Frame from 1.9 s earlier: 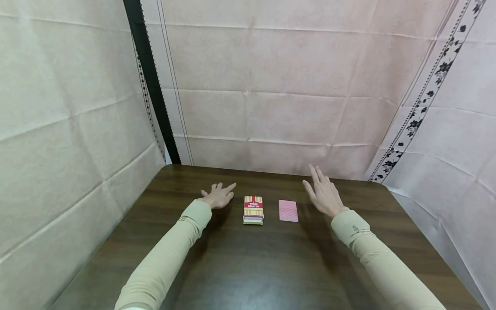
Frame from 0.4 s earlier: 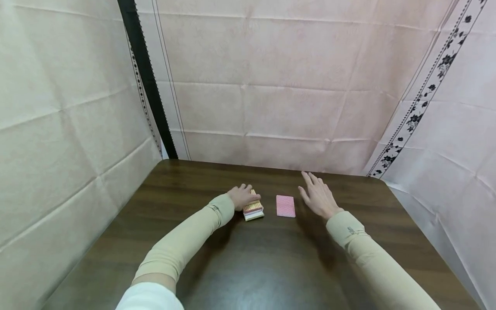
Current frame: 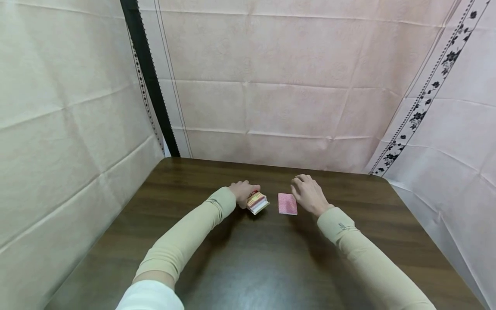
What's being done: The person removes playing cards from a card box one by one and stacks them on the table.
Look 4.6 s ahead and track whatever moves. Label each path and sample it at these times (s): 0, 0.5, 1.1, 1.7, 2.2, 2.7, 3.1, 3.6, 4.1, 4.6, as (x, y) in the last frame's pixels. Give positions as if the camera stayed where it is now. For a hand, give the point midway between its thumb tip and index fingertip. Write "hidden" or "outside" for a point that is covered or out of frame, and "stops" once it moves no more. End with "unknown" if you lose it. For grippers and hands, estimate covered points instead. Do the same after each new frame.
red and yellow card box: (256, 201) (258, 201) (255, 197) (250, 197) (248, 195) (243, 195) (243, 196) (247, 196) (249, 197) (251, 196)
pink-backed playing card: hidden hidden hidden (258, 203) (262, 202) (288, 196) (283, 197) (284, 200) (286, 204) (286, 204)
left hand: (249, 200) (250, 201) (251, 198) (241, 200) (239, 197) (234, 195) (236, 195) (239, 195) (243, 198) (243, 198)
right hand: (290, 185) (267, 198) (259, 206) (255, 209) (265, 204) (289, 199) (283, 200) (270, 195) (254, 206) (254, 208)

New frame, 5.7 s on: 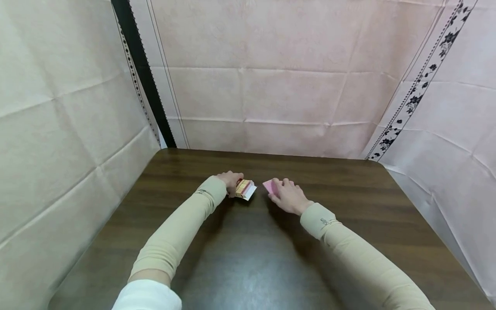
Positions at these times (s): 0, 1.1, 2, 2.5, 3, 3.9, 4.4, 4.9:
red and yellow card box: (243, 187) (241, 185) (240, 183) (244, 182) (242, 180) (234, 180) stops
pink-backed playing card: (271, 187) (281, 185) (284, 187) (284, 187) (284, 187) hidden hidden hidden
pink-backed playing card: hidden hidden hidden hidden (247, 186) (275, 176) (280, 181) (279, 183)
left hand: (234, 189) (231, 187) (233, 184) (240, 181) (237, 182) (227, 179) stops
right hand: (269, 189) (280, 186) (245, 188) (248, 193) (245, 191) (272, 183) (280, 187) (278, 188)

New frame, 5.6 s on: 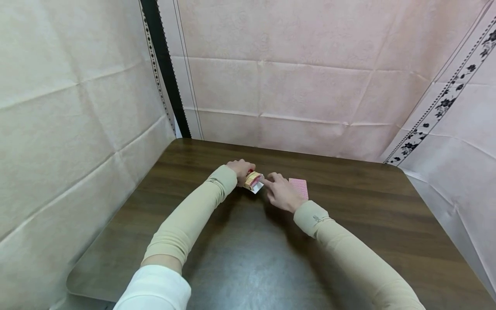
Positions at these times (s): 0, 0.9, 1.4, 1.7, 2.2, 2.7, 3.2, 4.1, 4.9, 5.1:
pink-backed playing card: hidden (261, 184) (265, 184) (270, 182) (296, 180) (294, 182) (298, 184) stops
right hand: (261, 185) (258, 190) (263, 191) (271, 189) (295, 183) (293, 185) (287, 180) (259, 191) (258, 186) (263, 186)

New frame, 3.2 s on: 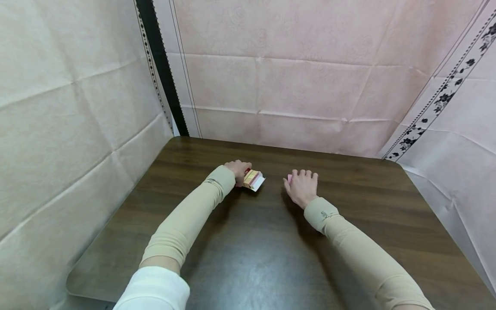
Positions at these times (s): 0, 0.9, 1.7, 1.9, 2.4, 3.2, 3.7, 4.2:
pink-backed playing card: hidden hidden (261, 182) (261, 180) (291, 171) (292, 180) (291, 180) (298, 184)
right hand: (287, 178) (258, 189) (257, 184) (262, 184) (290, 176) (293, 182) (291, 180) (261, 182)

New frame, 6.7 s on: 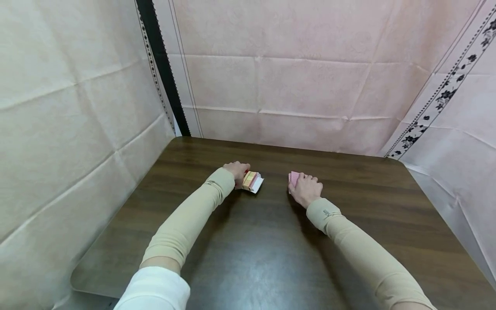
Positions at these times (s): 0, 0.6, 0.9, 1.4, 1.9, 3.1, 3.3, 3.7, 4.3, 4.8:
right hand: (295, 181) (291, 181) (279, 178) (259, 188) (257, 192) (294, 181) (296, 180) (291, 182) (292, 184) (264, 182)

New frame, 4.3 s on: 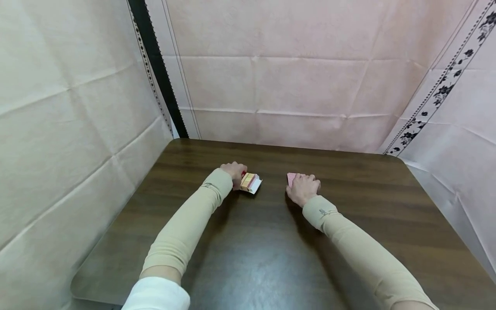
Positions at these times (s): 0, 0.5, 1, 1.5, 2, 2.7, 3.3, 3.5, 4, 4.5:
pink-backed playing card: hidden hidden hidden (257, 186) (259, 186) (295, 176) (292, 179) (295, 183) stops
right hand: (292, 184) (263, 183) (260, 191) (257, 190) (259, 187) (295, 179) (291, 181) (285, 178) (263, 184) (262, 188)

